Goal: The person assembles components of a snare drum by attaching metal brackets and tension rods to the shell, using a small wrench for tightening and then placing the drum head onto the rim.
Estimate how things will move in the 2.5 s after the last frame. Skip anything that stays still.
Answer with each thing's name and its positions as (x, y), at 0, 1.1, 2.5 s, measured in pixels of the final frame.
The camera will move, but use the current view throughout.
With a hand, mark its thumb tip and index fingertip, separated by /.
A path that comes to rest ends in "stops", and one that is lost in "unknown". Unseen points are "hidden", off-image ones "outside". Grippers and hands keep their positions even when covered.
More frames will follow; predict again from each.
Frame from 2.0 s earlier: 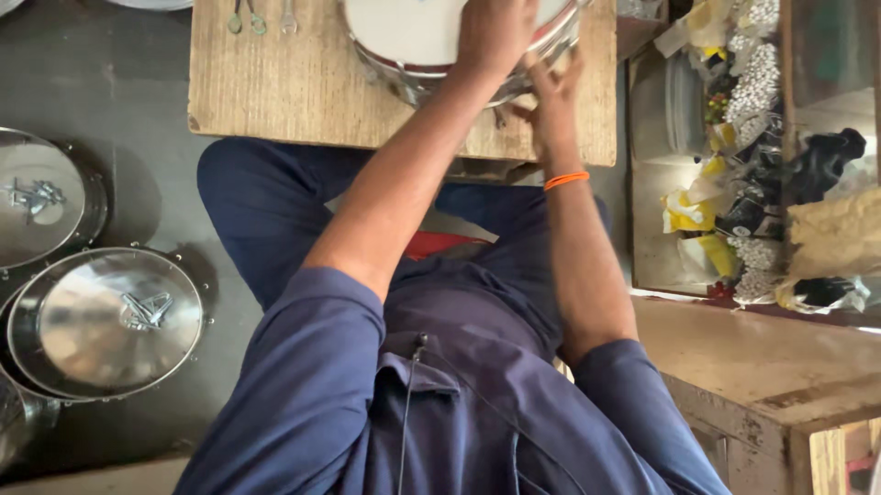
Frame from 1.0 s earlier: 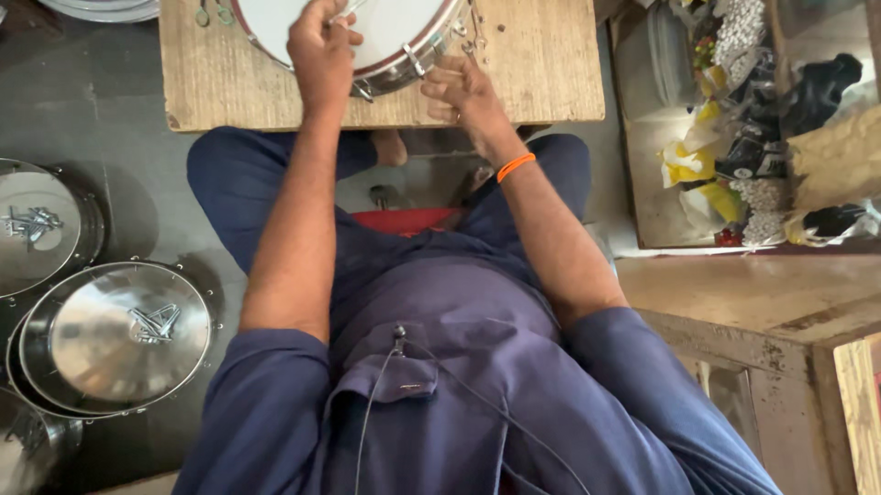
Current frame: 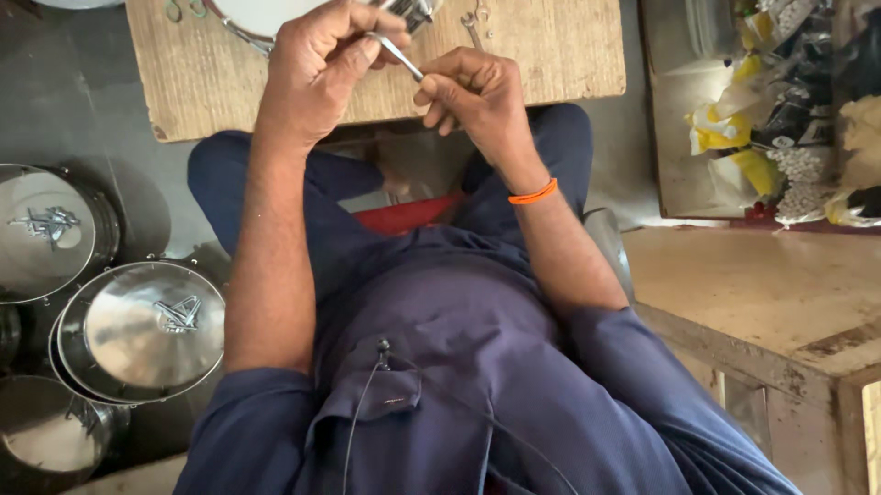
snare drum with white head and red rim: (296, 14) outside outside
hooked metal tension rod: (396, 54) outside outside
left hand: (375, 40)/(390, 32) outside outside
right hand: (430, 78)/(424, 76) outside outside

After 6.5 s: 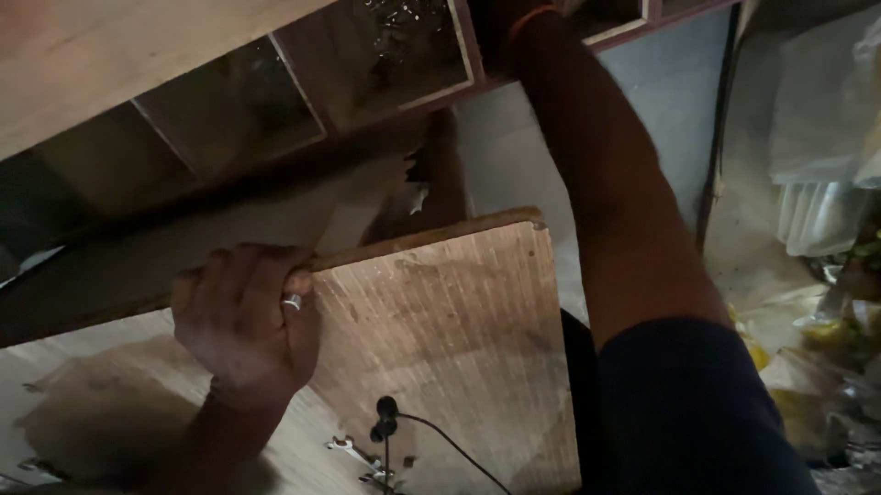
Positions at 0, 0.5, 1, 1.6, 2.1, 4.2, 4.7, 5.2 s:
hooked metal tension rod: (293, 301) (292, 288) (294, 285) (277, 273) hidden outside outside outside
left hand: (300, 269)/(299, 248) (300, 262)/(296, 245) (299, 271)/(294, 265) (285, 291)/(272, 280) outside outside outside outside

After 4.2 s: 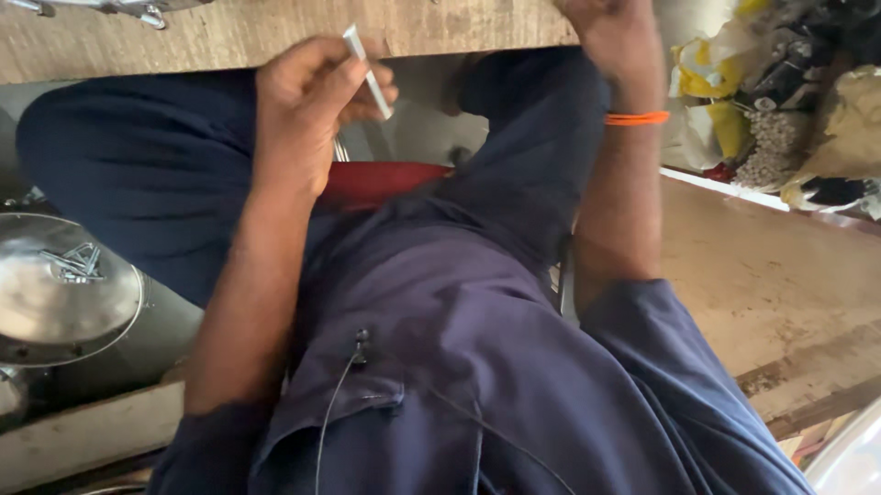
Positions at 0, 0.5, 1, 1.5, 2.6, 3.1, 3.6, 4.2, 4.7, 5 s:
hooked metal tension rod: (368, 71) (394, 53) (397, 48) (389, 37) (419, 5) (440, 6) (443, 15) (438, 22) (448, 18) (445, 15)
hooked tension rod with nut: hidden hidden (419, 32) (421, 37) outside (454, 2) (454, 8) (450, 20) (464, 18) (461, 15)
left hand: (358, 62)/(369, 53) (377, 21)/(382, 32) (400, 12)/(396, 20) outside/(386, 7) outside outside outside outside (456, 41)/(437, 33) (454, 40)/(432, 36)
right hand: (549, 8)/(566, 12) (427, 11)/(434, 30) outside/(435, 18) outside (455, 9)/outside (455, 23)/(462, 7) (451, 23)/(458, 5) (449, 33)/(462, 19) (451, 60)/(474, 57) (450, 61)/(467, 56)

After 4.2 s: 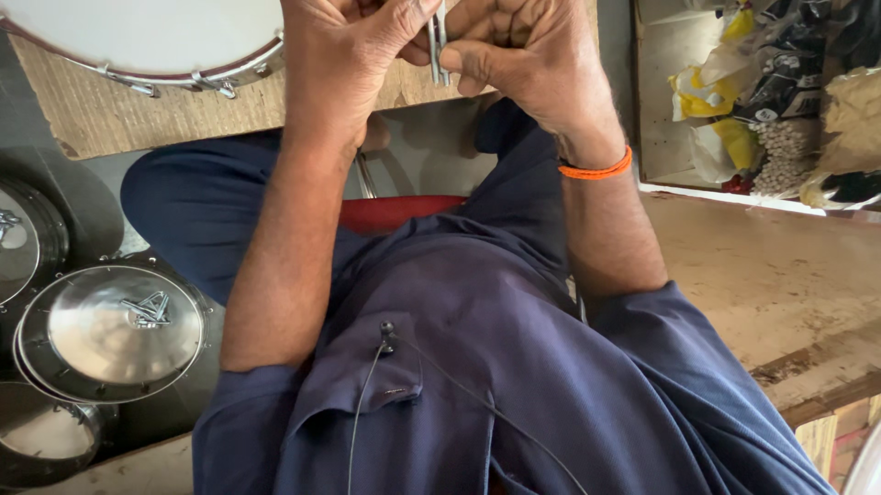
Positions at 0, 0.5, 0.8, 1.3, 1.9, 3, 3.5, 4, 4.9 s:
hooked metal tension rod: (432, 44) (442, 37) (438, 35) (423, 44) (432, 66) (395, 53) (394, 51) (423, 51) (425, 39)
hooked tension rod with nut: (443, 41) (456, 37) (453, 35) (436, 39) (442, 63) outside outside outside hidden
hooked tension rod with nut: hidden hidden hidden hidden hidden hidden hidden (547, 8) (429, 19)
left hand: outside (451, 56)/(433, 51) (449, 56)/(429, 55) (431, 43)/(418, 41) (429, 18)/(425, 34) (392, 28)/(387, 34) (389, 28)/(384, 35) (418, 29)/(419, 32) (416, 22)/(417, 35)
right hand: (444, 53)/(454, 39) (448, 77)/(469, 71) (447, 78)/(463, 70) (443, 79)/(456, 69) (456, 64)/(448, 61) unknown

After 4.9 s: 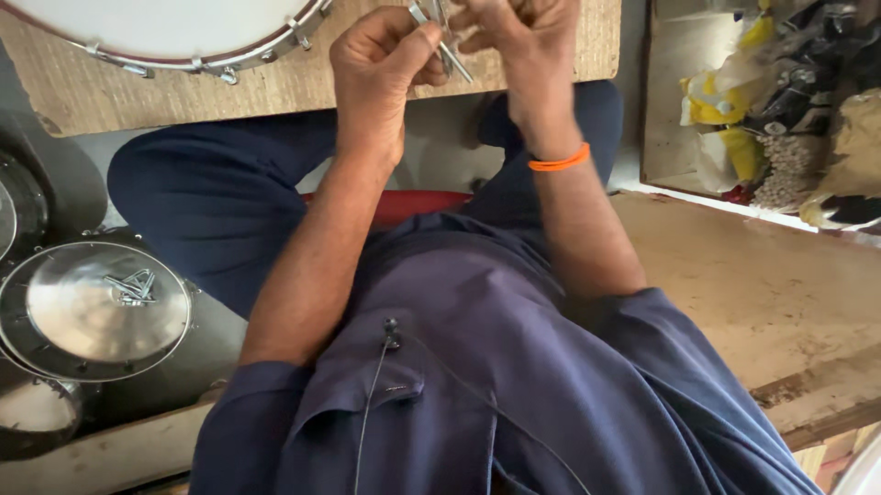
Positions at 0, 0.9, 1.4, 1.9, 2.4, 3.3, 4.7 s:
hooked metal tension rod: (439, 44) (439, 64) (445, 70) (450, 65) (442, 70) (436, 60) (449, 41)
hooked tension rod with nut: (445, 25) (448, 64) (454, 70) (459, 65) (453, 68) (446, 60) (460, 43)
left hand: (432, 27)/(431, 39) (434, 39)/(430, 53) (450, 51)/(441, 60) (456, 66)/(445, 66) (438, 27)/(432, 39) (424, 14)/(423, 27) (457, 45)/(441, 50)
right hand: (469, 3)/(466, 10) (450, 76)/(452, 70) (453, 82)/(460, 76) (459, 89)/(472, 82) (479, 71)/(464, 76) (461, 93)/(454, 86) (457, 85)/(464, 81)

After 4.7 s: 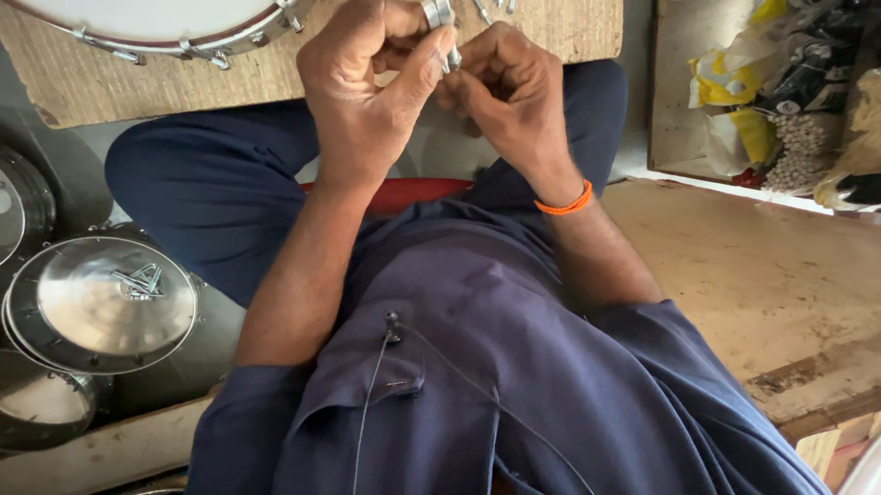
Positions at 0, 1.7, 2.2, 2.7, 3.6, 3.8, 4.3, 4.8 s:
hooked metal tension rod: (436, 30) (400, 77) (411, 82) (425, 71) (440, 47) (411, 6) (421, 28) (404, 33)
hooked tension rod with nut: (449, 30) (607, 2) stops
hooked tension rod with nut: hidden hidden hidden hidden (451, 48) (419, 13) (439, 27) (420, 34)
left hand: (445, 34)/(428, 41) (399, 54)/(397, 61) (405, 68)/(408, 59) (421, 58)/(426, 49) (435, 27)/(430, 40) (412, 6)/(393, 22) (421, 16)/(421, 15) (402, 24)/(395, 25)

